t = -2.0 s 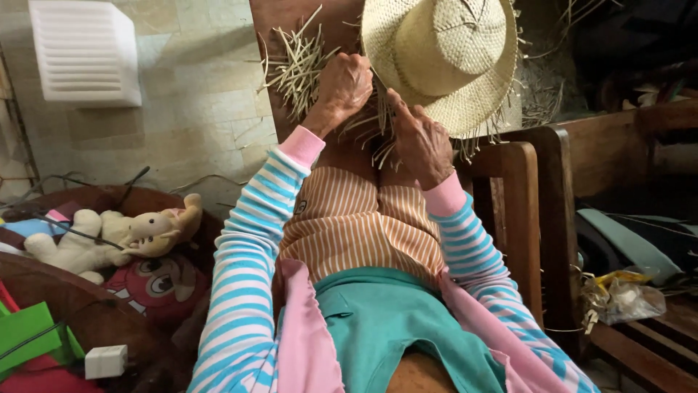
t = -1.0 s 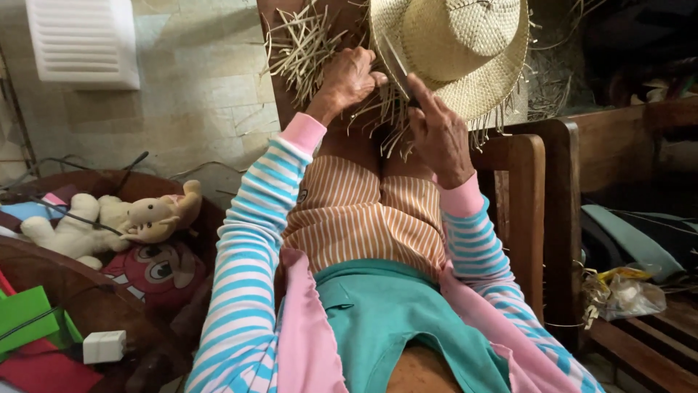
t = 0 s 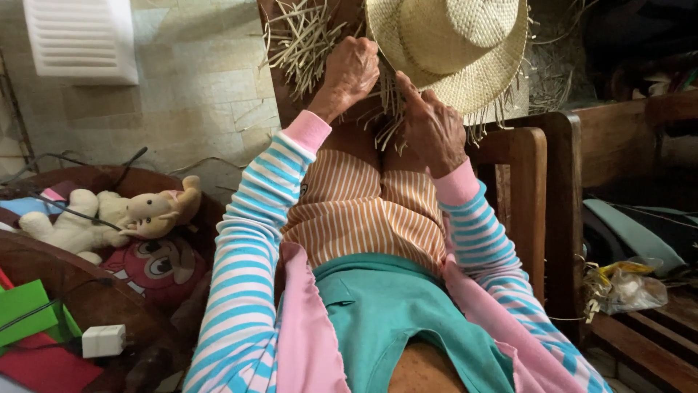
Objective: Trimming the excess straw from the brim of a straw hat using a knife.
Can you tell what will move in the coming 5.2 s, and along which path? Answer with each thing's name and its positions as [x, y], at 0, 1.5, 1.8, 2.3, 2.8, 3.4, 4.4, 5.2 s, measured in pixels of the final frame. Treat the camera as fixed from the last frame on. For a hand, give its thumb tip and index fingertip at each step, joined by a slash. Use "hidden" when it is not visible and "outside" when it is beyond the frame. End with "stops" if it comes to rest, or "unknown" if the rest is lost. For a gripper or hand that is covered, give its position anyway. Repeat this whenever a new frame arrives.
woven straw hat: [449, 37] [455, 41] [453, 43] [459, 44] [460, 46] [458, 47] stops
black-handled knife: [393, 74] [409, 77] [402, 74] [397, 54] [412, 65] [413, 78] [408, 58] [410, 82]
left hand: [367, 60]/[370, 67] [383, 62]/[375, 76] [375, 69]/[372, 75] [390, 53]/[388, 59] [407, 78]/[379, 80] [387, 67]/[376, 80] [397, 36]/[363, 63] [376, 67]/[369, 79]
right hand: [414, 102]/[401, 72] [424, 109]/[417, 78] [420, 103]/[410, 76] [408, 81]/[399, 55] [428, 97]/[425, 71] [428, 111]/[422, 81] [422, 88]/[418, 59] [433, 111]/[421, 85]

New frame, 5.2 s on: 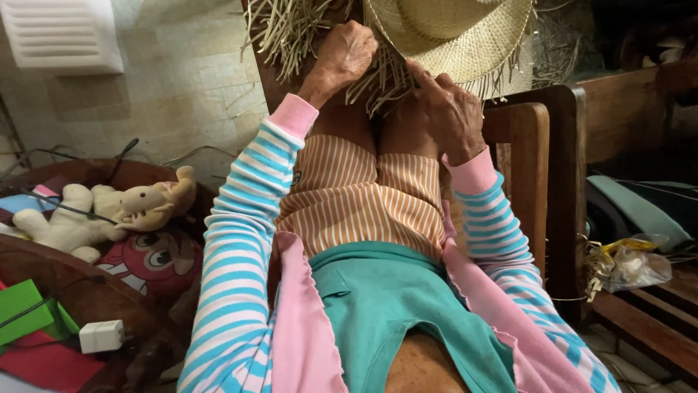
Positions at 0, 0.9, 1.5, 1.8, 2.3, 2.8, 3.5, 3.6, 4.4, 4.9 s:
woven straw hat: [449, 22] [458, 22] [460, 23] [454, 23] [449, 25] [463, 21] [459, 25] [459, 25] [460, 29] [462, 31]
black-handled knife: [401, 58] [435, 33] [416, 50] [412, 52] [401, 49] [411, 25] [415, 43] [414, 42] [424, 28] [438, 45]
left hand: [367, 43]/[359, 57] [392, 13]/[354, 38] [380, 52]/[361, 42] [379, 46]/[375, 58] [385, 39]/[375, 55] outside/[349, 33] [390, 42]/[373, 51] [388, 40]/[372, 53] unknown
right hand: [427, 89]/[413, 61] [434, 60]/[438, 40] [435, 84]/[428, 57] [433, 82]/[425, 58] [429, 79]/[412, 55] [422, 58]/[421, 27] [435, 72]/[427, 50] [436, 72]/[428, 49] [422, 56]/[428, 22] [439, 67]/[446, 37]

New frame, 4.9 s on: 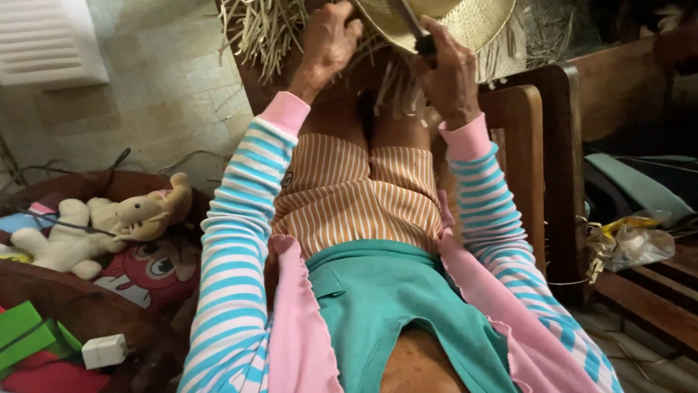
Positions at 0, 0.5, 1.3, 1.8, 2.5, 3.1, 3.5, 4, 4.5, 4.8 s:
black-handled knife: [417, 29] [380, 39] [373, 37] [370, 39] [385, 34] [383, 27] [383, 27] [364, 18] [397, 7] [390, 36]
left hand: [357, 23]/[346, 28] [335, 17]/[332, 32] [349, 16]/[340, 34] [357, 23]/[370, 25] [354, 22]/[348, 35] [355, 35]/[359, 40] [357, 34]/[357, 41] [363, 27]/[359, 34] [375, 20]/[331, 35] [366, 39]/[352, 48]
right hand: [420, 53]/[423, 21] [405, 70]/[397, 42] [410, 76]/[384, 39] [388, 61]/[373, 43] [412, 65]/[398, 41] [407, 55]/[398, 32] [414, 53]/[398, 33] [397, 43]/[378, 25] [419, 37]/[407, 11] [415, 61]/[404, 44]

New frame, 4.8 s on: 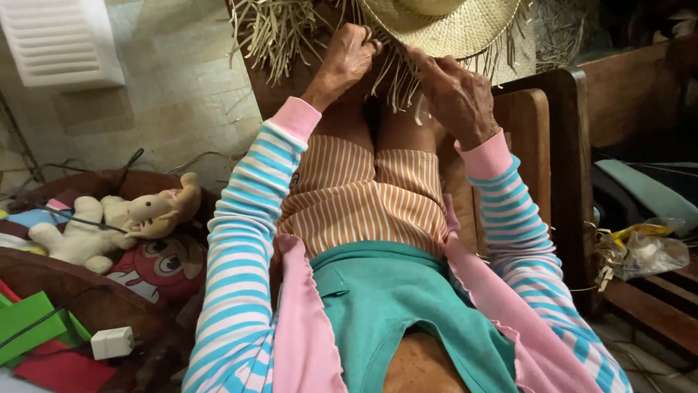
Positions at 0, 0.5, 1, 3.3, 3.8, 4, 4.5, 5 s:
woven straw hat: [440, 15] [437, 15] [432, 17] [455, 2] outside outside outside outside
black-handled knife: [399, 43] [398, 40] [383, 33] [385, 41] [378, 39] [375, 17] [384, 32] [379, 32]
left hand: [376, 46]/[362, 54] [362, 41]/[362, 49] [388, 38]/[379, 41] outside outside outside [359, 10]/[351, 9] [354, 19]/[347, 23]
right hand: [424, 67]/[414, 50] [438, 64]/[413, 45] [395, 55]/[390, 30] [397, 74]/[394, 44] [377, 53]/[371, 27] [386, 47]/[382, 15] [403, 77]/[396, 44] [399, 70]/[388, 39]

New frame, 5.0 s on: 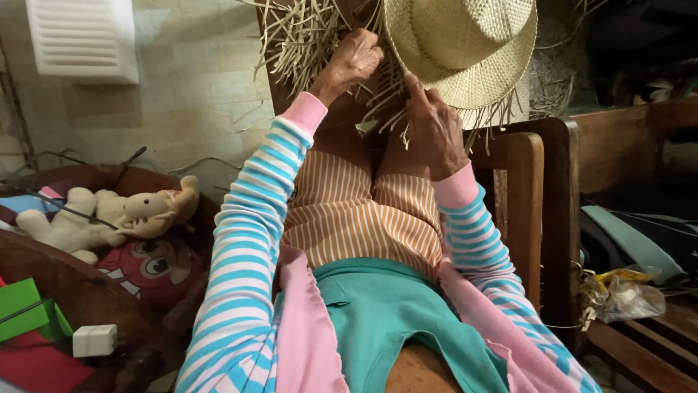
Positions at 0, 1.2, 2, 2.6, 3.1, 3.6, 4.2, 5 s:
black-handled knife: [402, 68] [409, 37] [408, 62] [401, 64] [422, 48] [412, 60] [405, 57] [412, 42]
left hand: [374, 53]/[368, 55] [399, 41]/[364, 56] [377, 48]/[371, 60] [401, 50]/[390, 62] [405, 58]/[376, 66] [385, 50]/[380, 63] [379, 56]/[375, 59] [378, 25]/[367, 28]
right hand: [416, 103]/[410, 74] [422, 69]/[417, 41] [424, 92]/[419, 65] [414, 83]/[401, 64] [435, 79]/[429, 54] [428, 93]/[424, 67] [422, 88]/[417, 62] [426, 73]/[420, 47]

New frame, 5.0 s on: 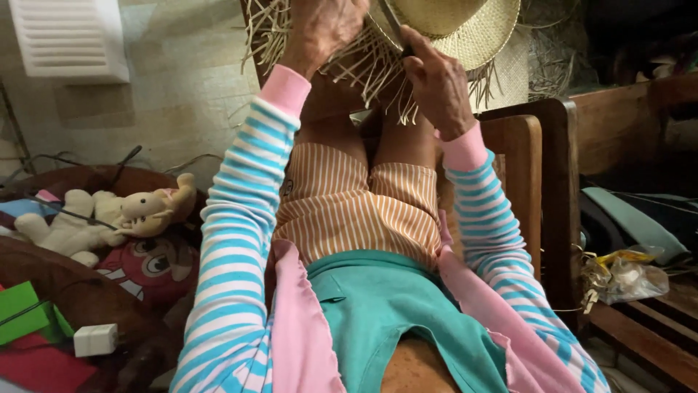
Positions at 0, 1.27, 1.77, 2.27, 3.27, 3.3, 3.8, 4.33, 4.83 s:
woven straw hat: [445, 20] [438, 27] [453, 20] [458, 31] [455, 35] [455, 36] [452, 39] stops
black-handled knife: [396, 27] [390, 54] [457, 48] [411, 50] [393, 58] [393, 58] [382, 42] [400, 43] [386, 65]
left hand: [362, 10]/[351, 15] [385, 44]/[381, 65] [364, 7]/[360, 15] [376, 29]/[368, 43] [368, 34]/[363, 46] [368, 36]/[361, 46] [377, 39]/[374, 47] [380, 32]/[354, 34] [360, 52]/[352, 52]
right hand: [413, 58]/[404, 31] [403, 73]/[399, 64] [460, 72]/[462, 50] [408, 71]/[416, 50] [410, 98]/[403, 62] [409, 97]/[401, 62] [393, 70]/[386, 40] [413, 77]/[411, 49] [398, 101]/[395, 69]

